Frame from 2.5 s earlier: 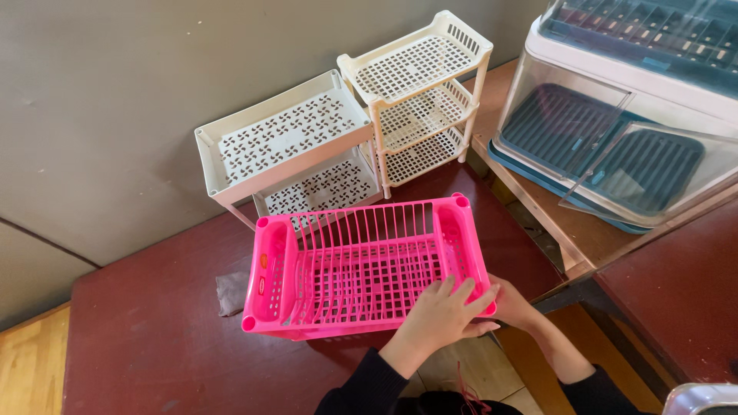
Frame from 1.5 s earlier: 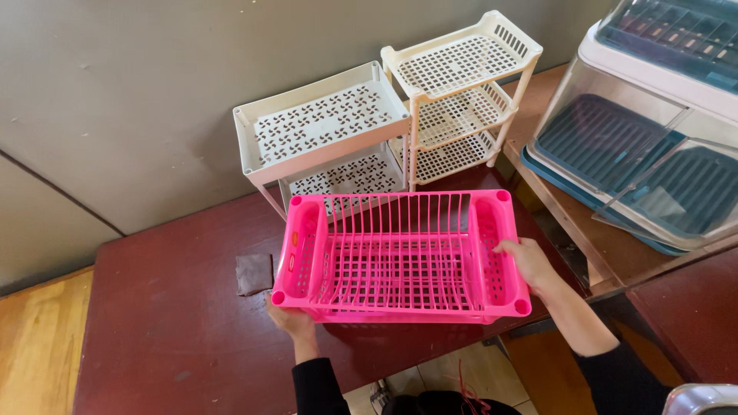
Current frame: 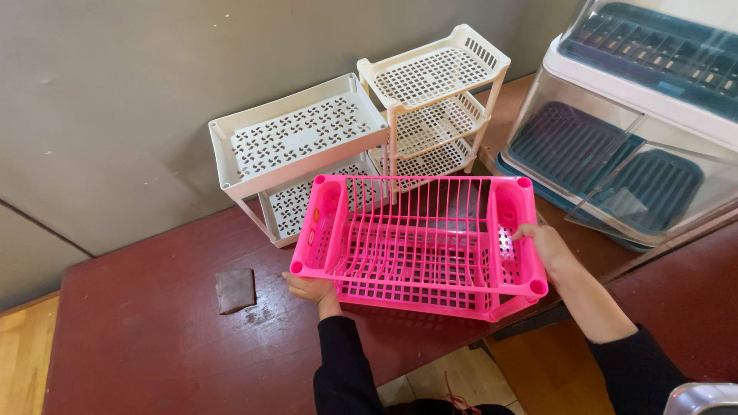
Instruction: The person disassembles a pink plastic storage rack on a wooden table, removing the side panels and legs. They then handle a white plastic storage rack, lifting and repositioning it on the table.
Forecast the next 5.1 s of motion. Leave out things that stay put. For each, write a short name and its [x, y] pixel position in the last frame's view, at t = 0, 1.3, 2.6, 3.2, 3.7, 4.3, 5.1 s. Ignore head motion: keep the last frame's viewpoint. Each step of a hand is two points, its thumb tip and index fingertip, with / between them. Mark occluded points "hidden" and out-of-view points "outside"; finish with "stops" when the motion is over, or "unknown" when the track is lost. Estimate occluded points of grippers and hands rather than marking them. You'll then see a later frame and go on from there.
pink slatted dish rack tray: [417, 234] [429, 224] [437, 226] [452, 217] [457, 220] [454, 231] [453, 230]
pink lattice base basket: [413, 274] [423, 272] [421, 271] [426, 269] stops
left hand: [303, 260]/[277, 268] [300, 265]/[318, 264] [308, 264]/[332, 266] [327, 266]/[346, 274] [327, 267]/[347, 274] [351, 221]/[342, 202] [364, 210]/[361, 197]
right hand: [517, 235]/[511, 235] [523, 221]/[512, 221] [437, 272]/[426, 259] [454, 267]/[440, 257] [457, 275]/[446, 263] [443, 284]/[437, 264] [460, 280]/[439, 264]

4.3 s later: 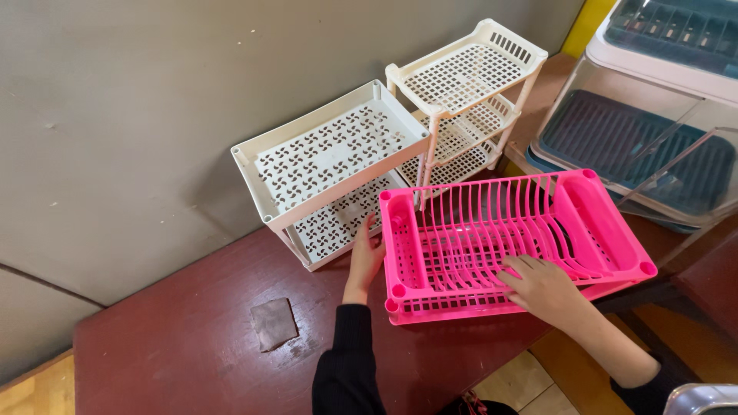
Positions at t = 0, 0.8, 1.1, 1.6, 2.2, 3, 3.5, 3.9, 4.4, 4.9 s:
pink slatted dish rack tray: [507, 236] [503, 235] [505, 238] [504, 230] [508, 225] [502, 228] [493, 227] stops
left hand: [387, 237]/[373, 217] [398, 223]/[392, 209] [404, 227]/[402, 222] [399, 225]/[398, 223] [393, 238]/[388, 230] [407, 253]/[397, 222] [397, 260]/[395, 238] [391, 265]/[389, 247] [388, 266]/[388, 242] [379, 260]/[381, 242]
right hand: [507, 295]/[500, 274] [521, 287]/[496, 274] [526, 291]/[500, 277] [536, 282]/[510, 267] [535, 279]/[510, 265] [592, 255]/[598, 239] [592, 256]/[597, 248] [583, 247]/[589, 250] [583, 245]/[584, 251] [579, 260]/[583, 251]

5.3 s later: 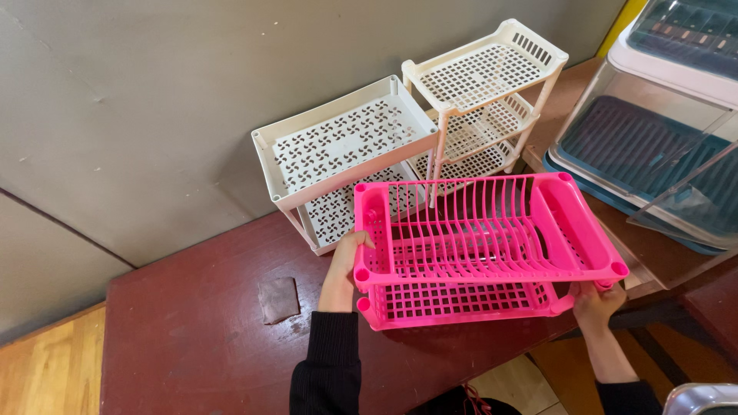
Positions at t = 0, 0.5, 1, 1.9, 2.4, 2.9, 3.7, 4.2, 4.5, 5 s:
pink slatted dish rack tray: [484, 231] [485, 227] [484, 229] [474, 230] [470, 232] [476, 235] [459, 250] [400, 244] [376, 246] [294, 263]
left hand: [370, 243]/[375, 231] [368, 239]/[370, 230] [364, 238]/[366, 231] [359, 247]/[365, 228] [353, 255]/[359, 229] [350, 255]/[356, 226] [327, 256]/[332, 229] [290, 280]/[295, 256] [268, 305]/[271, 278] [225, 333]/[226, 300]
right hand: [581, 266]/[579, 271] [578, 282]/[579, 274] [591, 269]/[593, 267] [583, 227]/[580, 203] [537, 201]/[540, 185] [528, 199]/[533, 190] [534, 212]/[540, 213] [536, 211]/[549, 212] [569, 210]/[590, 160] [443, 220]/[429, 214]

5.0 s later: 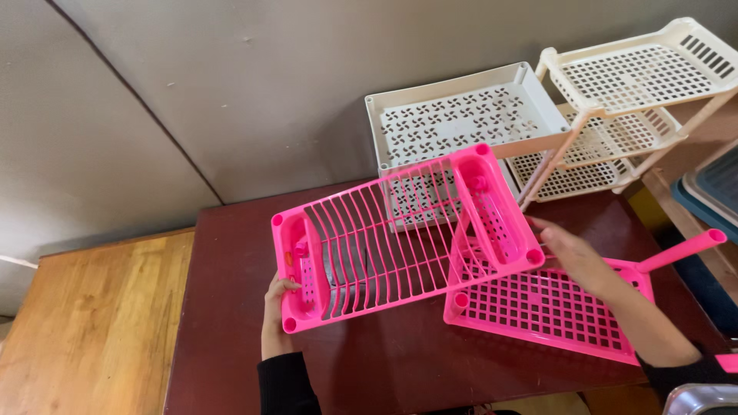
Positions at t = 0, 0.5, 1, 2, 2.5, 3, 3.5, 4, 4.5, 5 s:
pink slatted dish rack tray: [400, 240] [325, 254] [325, 250] [285, 242] [284, 226] [284, 221] stops
pink tube leg: [458, 305] [458, 305] [458, 305] [458, 305] [458, 305] [458, 305] [458, 305] [445, 305] [442, 302] [446, 297]
left hand: [295, 285]/[299, 254] [233, 278]/[233, 261] [367, 312]/[359, 273] [328, 283]/[332, 275] [327, 255]/[329, 249] [326, 246]/[327, 234] [443, 323]/[452, 283] [464, 310]/[453, 320] [453, 303]/[448, 310] [449, 291]/[448, 299]
right hand: [545, 231]/[525, 221] [427, 267]/[423, 259] [401, 280]/[400, 274] [371, 258]/[371, 249] [380, 266]/[382, 258] [371, 291]/[373, 276] [446, 324]/[443, 320] [505, 324]/[510, 296] [503, 319]/[508, 293] [506, 313]/[511, 287]

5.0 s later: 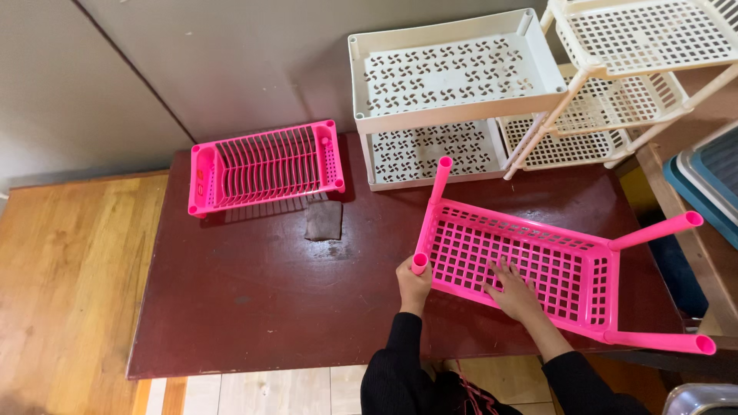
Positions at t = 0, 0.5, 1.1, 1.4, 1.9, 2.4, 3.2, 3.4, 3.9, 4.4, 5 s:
pink lattice base basket: [515, 267] [515, 266] [516, 267] [516, 265] [516, 266] [516, 269] [518, 272] [518, 272] [524, 278] stops
pink tube leg: [419, 265] [415, 265] [414, 267] [414, 266] [417, 269] [422, 260] [416, 244] [382, 241] [306, 201] [322, 178] [306, 167]
left hand: [426, 259]/[424, 267] [425, 260]/[422, 271] [418, 260]/[421, 266] [426, 265]/[423, 273] [423, 262]/[426, 268] [436, 277]/[430, 278] [432, 253]/[428, 257] [375, 233]/[384, 235] [309, 196]/[291, 202] [309, 182]/[294, 185] [442, 232]/[417, 190]
right hand: [482, 285]/[491, 260] [479, 288]/[496, 256] [482, 289]/[495, 258] [483, 289]/[495, 258] [485, 289]/[496, 259] [486, 292]/[496, 261] stops

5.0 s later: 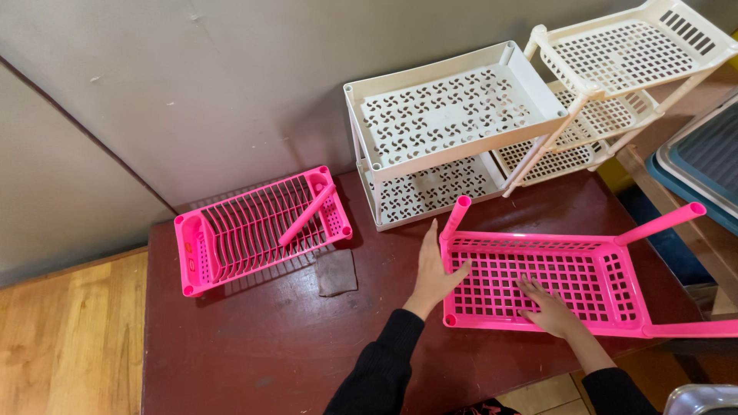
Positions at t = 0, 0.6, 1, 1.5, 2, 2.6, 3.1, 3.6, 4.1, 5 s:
pink lattice base basket: [540, 282] [539, 286] [539, 288] [539, 287] [542, 285] [548, 285] [558, 284] [552, 282] [549, 288] [552, 283]
left hand: [466, 260]/[432, 222] [463, 213]/[456, 209] [464, 209]/[462, 210] [463, 212]/[458, 223] [464, 212]/[460, 222] [457, 209]/[460, 217] [459, 214]/[461, 225] [462, 214]/[463, 227] [456, 218]/[460, 226] [459, 222]/[457, 233]
right hand: [512, 309]/[515, 276] [513, 310]/[514, 280] [513, 311]/[514, 281] [513, 317]/[516, 281] [513, 317]/[517, 280] [513, 324]/[518, 284] [525, 294]/[513, 266] [505, 308]/[490, 265] stops

